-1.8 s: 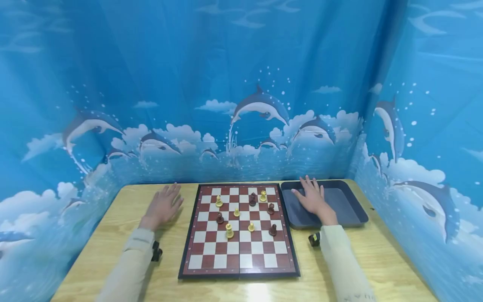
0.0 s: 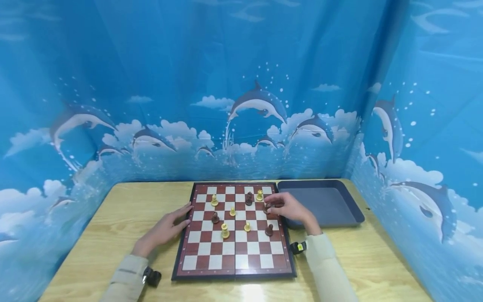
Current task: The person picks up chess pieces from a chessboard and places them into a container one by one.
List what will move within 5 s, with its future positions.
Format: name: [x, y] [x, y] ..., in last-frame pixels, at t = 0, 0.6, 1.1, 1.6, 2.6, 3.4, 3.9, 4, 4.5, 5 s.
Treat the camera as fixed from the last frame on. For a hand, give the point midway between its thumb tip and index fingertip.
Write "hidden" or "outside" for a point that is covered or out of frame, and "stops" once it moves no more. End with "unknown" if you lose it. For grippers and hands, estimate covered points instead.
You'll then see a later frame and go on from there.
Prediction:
dark brown chess pawn: [267, 209] [267, 208] [267, 208] [267, 202] [276, 196] [287, 194] [292, 194] [293, 194] [296, 194] [301, 194]
right hand: [266, 205] [266, 207] [266, 206] [266, 200] [273, 195] [286, 192] [291, 192] [292, 193] [295, 192] [300, 192]

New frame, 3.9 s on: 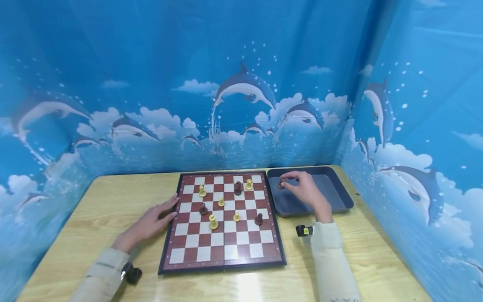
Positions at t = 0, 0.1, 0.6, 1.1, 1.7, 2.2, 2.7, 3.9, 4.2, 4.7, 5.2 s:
dark brown chess pawn: [281, 184] [282, 184] [286, 184] [291, 184] [293, 185] [294, 187] stops
right hand: [281, 182] [281, 182] [284, 182] [290, 182] [293, 182] [294, 184] [296, 184] [297, 186] [300, 182] [299, 182] [297, 179]

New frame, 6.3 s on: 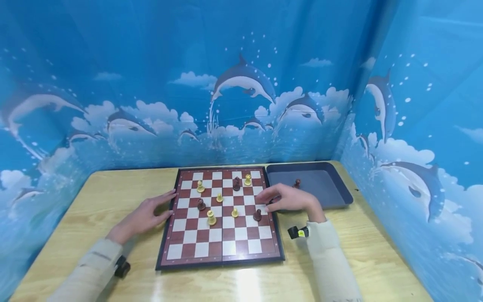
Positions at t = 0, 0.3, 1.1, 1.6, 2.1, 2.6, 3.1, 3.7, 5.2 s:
dark brown chess piece: [257, 215] [257, 215] [257, 215] [263, 187] [272, 180] [293, 176] [307, 177] [310, 180] hidden
right hand: [261, 205] [261, 208] [258, 212] [262, 184] [271, 176] [293, 170] [305, 171] [310, 176] [284, 177]

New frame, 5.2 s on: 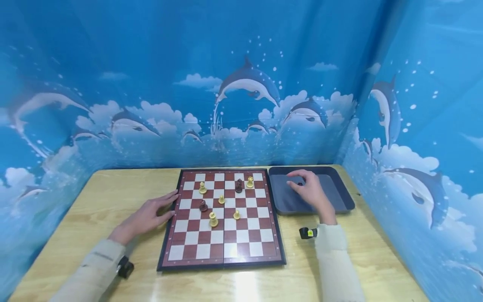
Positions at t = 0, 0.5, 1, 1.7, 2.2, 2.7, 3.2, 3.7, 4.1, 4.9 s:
cream chess piece: [250, 183] [250, 183] [250, 183] [249, 183] [252, 174] [263, 176] [280, 174] [296, 177] [308, 180] [314, 185]
right hand: [287, 179] [261, 179] [250, 181] [248, 183] [251, 175] [263, 174] [280, 173] [297, 176] [309, 179] [315, 183]

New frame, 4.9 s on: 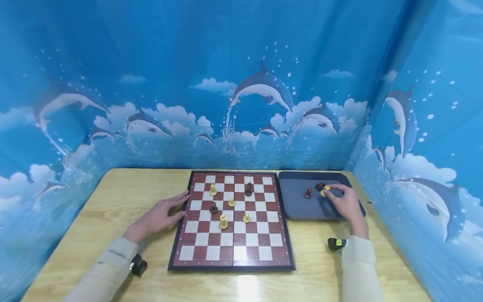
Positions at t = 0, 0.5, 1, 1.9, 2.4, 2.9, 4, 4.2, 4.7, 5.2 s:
stout dark brown chess piece: [248, 189] [248, 189] [248, 189] [248, 189] [248, 189] [248, 189] [249, 190] [249, 190] [253, 178] [258, 181]
right hand: [326, 189] [326, 192] [328, 188] [294, 184] [268, 183] [253, 182] [246, 187] [247, 187] [254, 174] [258, 178]

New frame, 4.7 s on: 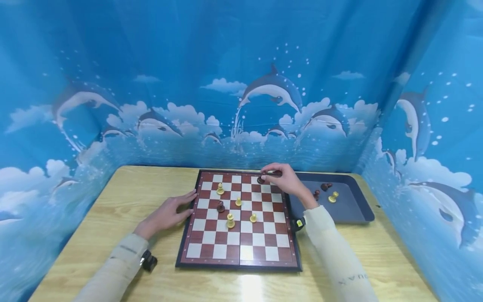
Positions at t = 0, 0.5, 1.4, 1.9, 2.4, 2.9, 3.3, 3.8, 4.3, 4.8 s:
stout dark brown chess piece: [261, 178] [266, 182] [295, 185] [306, 186] [308, 189] [308, 190] [305, 194] stops
right hand: [262, 174] [266, 178] [294, 180] [305, 181] [307, 184] [306, 186] [306, 185] [297, 182] [282, 189] [261, 204]

